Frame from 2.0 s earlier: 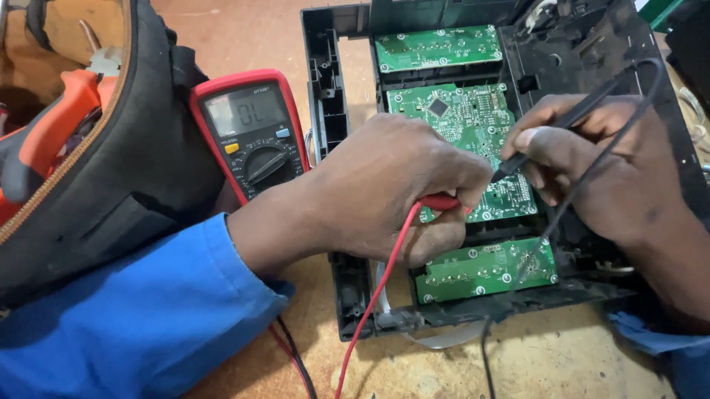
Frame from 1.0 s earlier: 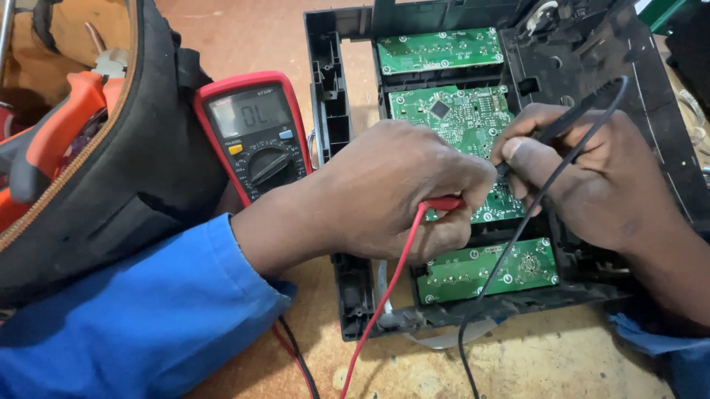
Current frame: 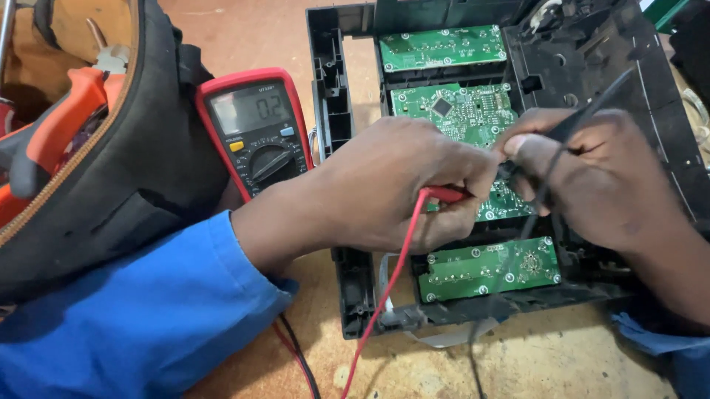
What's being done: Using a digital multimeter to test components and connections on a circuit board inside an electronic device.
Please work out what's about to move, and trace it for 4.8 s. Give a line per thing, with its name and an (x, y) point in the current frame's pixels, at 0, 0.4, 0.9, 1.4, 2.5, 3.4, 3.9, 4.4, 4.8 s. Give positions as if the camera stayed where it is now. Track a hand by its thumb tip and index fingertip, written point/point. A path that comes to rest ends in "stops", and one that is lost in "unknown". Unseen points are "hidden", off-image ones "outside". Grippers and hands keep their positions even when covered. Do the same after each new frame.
black multimeter probe: (559, 133) (559, 133) (559, 132) (555, 131) (564, 131) (557, 136) (559, 135) (560, 134) (548, 145)
left hand: (460, 206)/(451, 220) (446, 214)/(444, 221) (455, 212)/(448, 218) (455, 213)/(451, 219) (464, 212)/(449, 212) (450, 220)/(436, 218) (452, 220)/(437, 219) (450, 219)/(436, 217) (450, 213)/(438, 218)
right hand: (517, 138)/(500, 173) (518, 143)/(498, 171) (513, 141)/(498, 177) (510, 142)/(510, 188) (519, 143)/(495, 167) (507, 148)/(490, 173) (509, 147)/(492, 169) (507, 148)/(492, 172) (499, 163)/(485, 198)

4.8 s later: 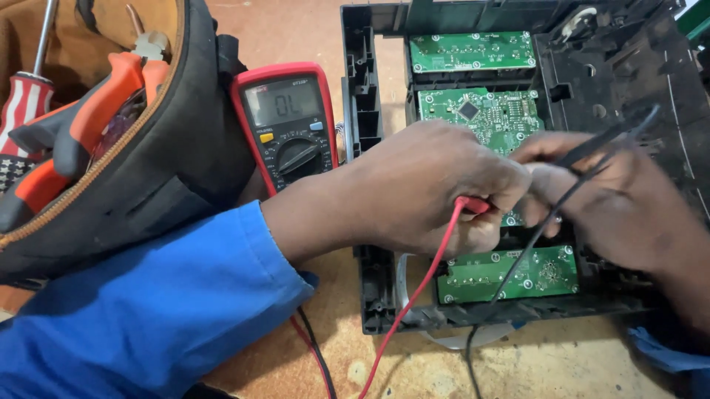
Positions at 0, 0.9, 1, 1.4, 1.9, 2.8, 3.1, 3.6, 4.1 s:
red multimeter probe: (476, 205) (470, 200) (470, 200) (475, 198) (479, 198) (440, 159) (427, 167) stops
black multimeter probe: (578, 154) (586, 146) (586, 145) (585, 144) (581, 148) (592, 168) (585, 167) stops
left hand: (480, 216)/(469, 219) (479, 219)/(461, 212) (479, 217)/(461, 212) (478, 215)/(470, 210) (478, 210)/(471, 210) (469, 171)/(459, 170) (462, 182)/(449, 187) (453, 181)/(451, 185) (454, 175)/(450, 183)
right hand: (526, 169)/(509, 204) (529, 159)/(509, 178) (528, 156)/(508, 176) (530, 164)/(508, 181) (526, 162)/(508, 197) (532, 166)/(514, 165) stops

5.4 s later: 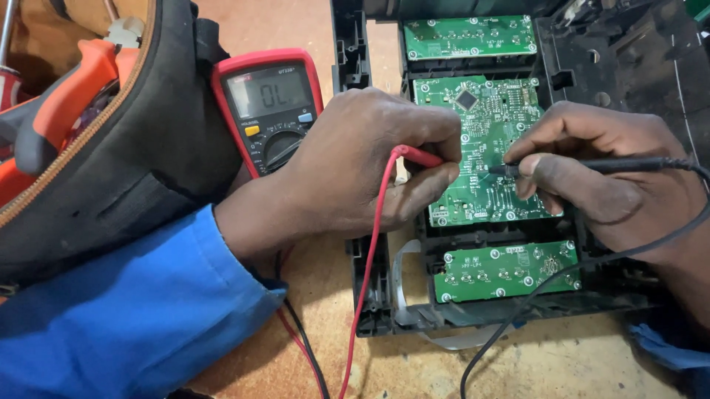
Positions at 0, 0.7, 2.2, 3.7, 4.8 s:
red multimeter probe: (424, 158) (424, 160) (418, 164) (401, 148) (403, 149)
black multimeter probe: (585, 165) (585, 166) (582, 166) (554, 166) (551, 163)
left hand: (455, 172)/(444, 175) (459, 169)/(444, 177) (448, 174)/(437, 178) (433, 150)/(422, 154) (434, 147)/(420, 153)
right hand: (528, 153)/(508, 166) (527, 157)/(506, 161) (525, 156)/(506, 165) (506, 166)/(485, 154) (506, 164)/(488, 146)

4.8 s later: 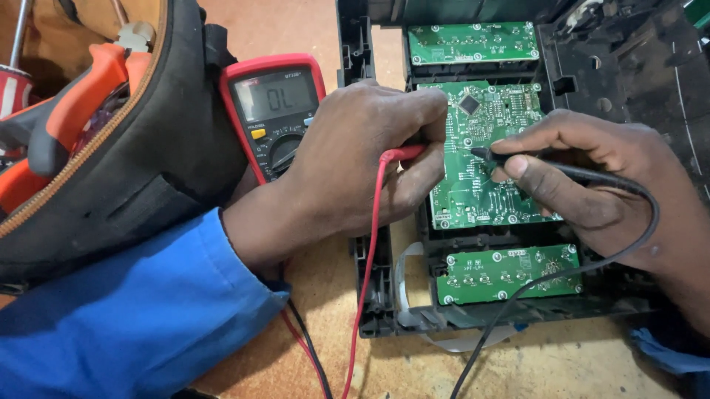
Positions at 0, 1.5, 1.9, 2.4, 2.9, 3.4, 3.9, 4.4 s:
black multimeter probe: (555, 167) (550, 162) (548, 163) (548, 159) stops
left hand: (439, 151)/(425, 157) (437, 144)/(422, 149) (434, 144)/(423, 148) (434, 148)/(421, 150) (436, 145)/(424, 144) (436, 146)/(423, 146) (434, 143)/(419, 147) (434, 143)/(424, 140)
right hand: (510, 168)/(492, 150) (507, 162)/(487, 142) (507, 168)/(489, 147) (506, 163)/(494, 140) (505, 169)/(489, 144) (505, 169)/(489, 143) (503, 171)/(489, 145) (505, 169)/(491, 134)

